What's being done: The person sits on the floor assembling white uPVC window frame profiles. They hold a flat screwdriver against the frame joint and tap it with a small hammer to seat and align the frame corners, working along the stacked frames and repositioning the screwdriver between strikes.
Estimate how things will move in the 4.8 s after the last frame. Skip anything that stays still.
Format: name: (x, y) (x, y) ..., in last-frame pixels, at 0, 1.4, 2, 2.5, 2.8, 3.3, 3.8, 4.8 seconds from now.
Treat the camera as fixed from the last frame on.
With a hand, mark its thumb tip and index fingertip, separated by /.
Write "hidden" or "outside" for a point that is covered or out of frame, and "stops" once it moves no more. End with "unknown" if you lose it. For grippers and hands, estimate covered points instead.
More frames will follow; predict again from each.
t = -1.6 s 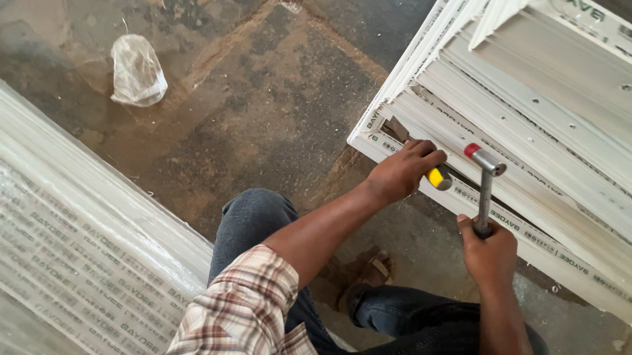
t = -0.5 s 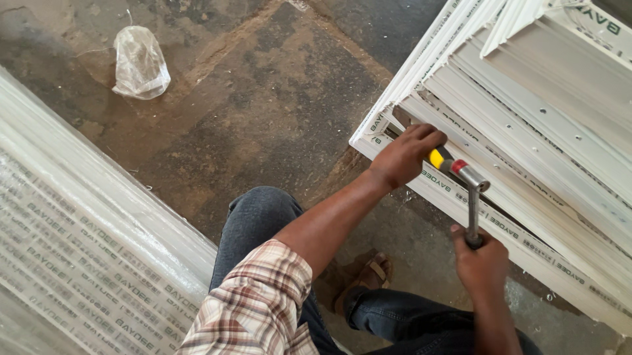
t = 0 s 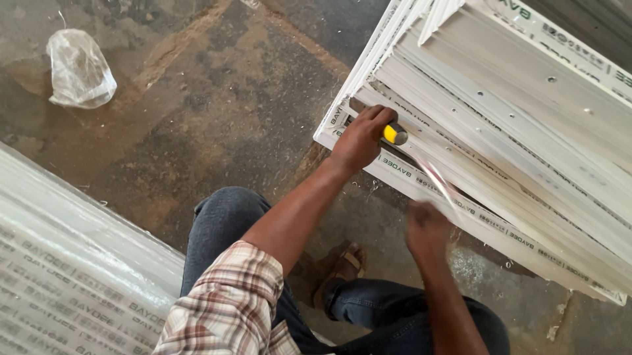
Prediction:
yellow and black handled flat screwdriver: (388, 129) (337, 96) (341, 82) (338, 72) (311, 55) (343, 53) (398, 142) (357, 57)
small red-tipped metal hammer: (437, 192) (465, 195) (436, 195) (428, 195) (416, 194) (425, 186) (446, 188) (435, 195)
left hand: (380, 129)/(395, 116) (343, 110)/(338, 105) (357, 90)/(354, 75) (354, 79)/(354, 71) (331, 54)/(311, 52) (351, 68)/(346, 37) (387, 140)/(403, 125) (361, 59)/(359, 51)
right hand: (419, 203)/(416, 213) (432, 209)/(433, 225) (418, 209)/(423, 223) (413, 209)/(418, 219) (408, 209)/(414, 215) (420, 209)/(427, 221) (430, 213)/(440, 225) (420, 216)/(431, 230)

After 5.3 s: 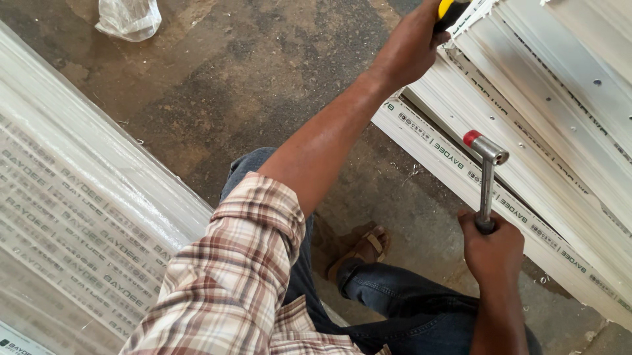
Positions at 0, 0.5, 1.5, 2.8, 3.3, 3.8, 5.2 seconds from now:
yellow and black handled flat screwdriver: (444, 17) (446, 16) (460, 42) (452, 38) (431, 38) outside (449, 60)
small red-tipped metal hammer: (486, 190) (483, 189) (495, 170) outside (508, 171) (503, 169) (475, 159)
left hand: (445, 30)/(447, 4) (445, 30)/(453, 3) (458, 54)/(467, 31) (450, 57)/(462, 26) (434, 53)/(441, 26) (429, 18)/outside (446, 69)/(454, 53)
right hand: (462, 211)/(472, 228) (460, 210)/(467, 230) (469, 206)/(470, 213) (518, 208)/(518, 203) (478, 206)/(472, 218) (477, 202)/(471, 215) (457, 195)/(453, 208)

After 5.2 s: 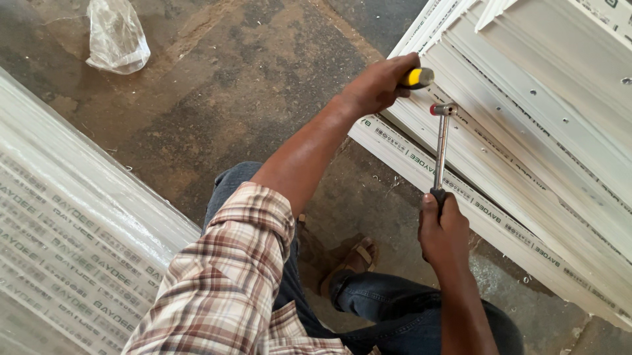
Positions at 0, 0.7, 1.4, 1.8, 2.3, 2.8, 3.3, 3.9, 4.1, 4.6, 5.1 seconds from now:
yellow and black handled flat screwdriver: (411, 80) (407, 79) (398, 77) (396, 77) (394, 83) (380, 39) (386, 62) (393, 75) (390, 75) stops
small red-tipped metal hammer: (440, 163) (501, 163) (512, 155) (499, 165) (426, 139) (478, 146) (468, 146) (482, 164) (458, 137) (476, 144) (424, 141)
left hand: (410, 88)/(414, 74) (409, 90)/(410, 72) (400, 90)/(402, 69) (396, 88)/(400, 69) (396, 90)/(399, 77) (382, 51)/(380, 22) (391, 73)/(389, 56) (395, 86)/(396, 69) (394, 86)/(399, 66) (390, 87)/(395, 67) (390, 82)/(397, 65)
right hand: (428, 195)/(427, 208) (433, 171)/(434, 175) (446, 187)/(439, 192) (429, 174)/(424, 185) (415, 168)/(416, 176) (450, 176)/(451, 190) (446, 178)/(445, 193) (424, 170)/(420, 179) (433, 171)/(430, 180) (423, 167)/(421, 176) (413, 166)/(418, 175)

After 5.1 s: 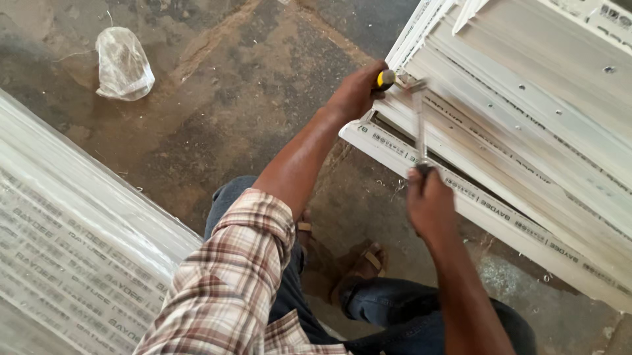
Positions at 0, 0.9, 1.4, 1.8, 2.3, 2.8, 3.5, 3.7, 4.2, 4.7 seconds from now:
yellow and black handled flat screwdriver: (380, 83) (385, 63) (380, 77) (385, 82) (388, 84) (386, 85) (379, 82) (363, 71) (363, 62) (375, 70)
small red-tipped metal hammer: (421, 141) (465, 147) (455, 148) (446, 147) (486, 166) (407, 134) (411, 137) (450, 131) (445, 138) (436, 141)
left hand: (384, 87)/(389, 70) (389, 73)/(392, 49) (388, 88)/(384, 67) (391, 96)/(388, 74) (392, 98)/(394, 74) (389, 101)/(393, 79) (385, 96)/(389, 73) (371, 72)/(368, 56) (377, 72)/(368, 43) (384, 84)/(377, 61)
right hand: (412, 166)/(418, 174) (450, 181)/(456, 187) (442, 180)/(449, 192) (433, 182)/(440, 194) (449, 174)/(442, 167) (403, 164)/(414, 172) (405, 167)/(414, 175) (434, 170)/(438, 177) (431, 171)/(435, 180) (425, 173)/(431, 182)

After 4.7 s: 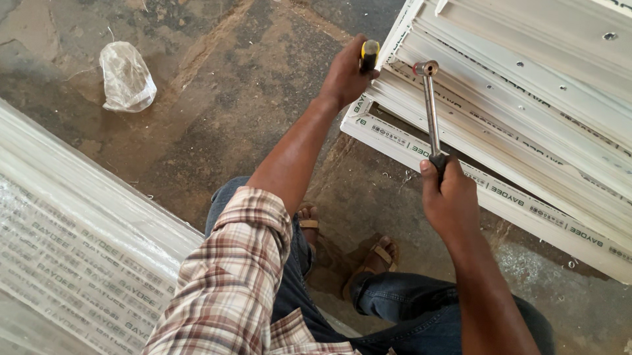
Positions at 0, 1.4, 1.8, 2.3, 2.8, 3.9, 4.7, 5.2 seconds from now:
yellow and black handled flat screwdriver: (367, 60) (377, 69) (374, 65) (384, 68) (380, 68) (381, 67) (324, 43) (346, 90)
small red-tipped metal hammer: (433, 128) (428, 129) (426, 130) (424, 126) (407, 120) (413, 119) (455, 124) (450, 132)
left hand: (378, 74)/(368, 51) (384, 82)/(380, 61) (381, 80)/(376, 57) (384, 81)/(385, 59) (382, 83)/(383, 59) (384, 80)/(386, 52) (337, 47)/(322, 31) (356, 100)/(355, 80)
right hand: (423, 163)/(431, 172) (418, 163)/(426, 178) (416, 165)/(427, 178) (415, 161)/(425, 171) (404, 150)/(411, 158) (407, 143)/(418, 150) (442, 157)/(445, 174) (442, 165)/(446, 186)

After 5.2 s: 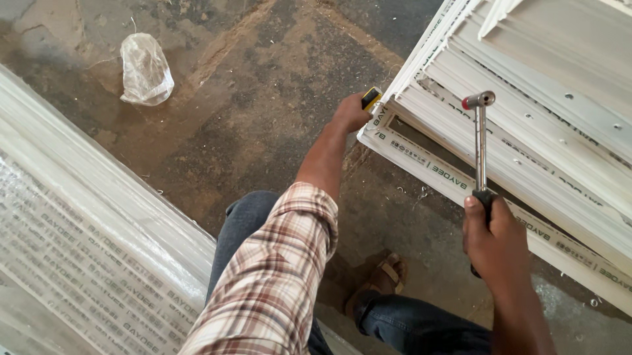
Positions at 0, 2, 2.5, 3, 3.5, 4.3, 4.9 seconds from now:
yellow and black handled flat screwdriver: (368, 102) hidden hidden (450, 168) (359, 88) (403, 46) (414, 61)
small red-tipped metal hammer: (481, 163) hidden hidden (474, 192) (485, 171) (481, 182) (475, 182)

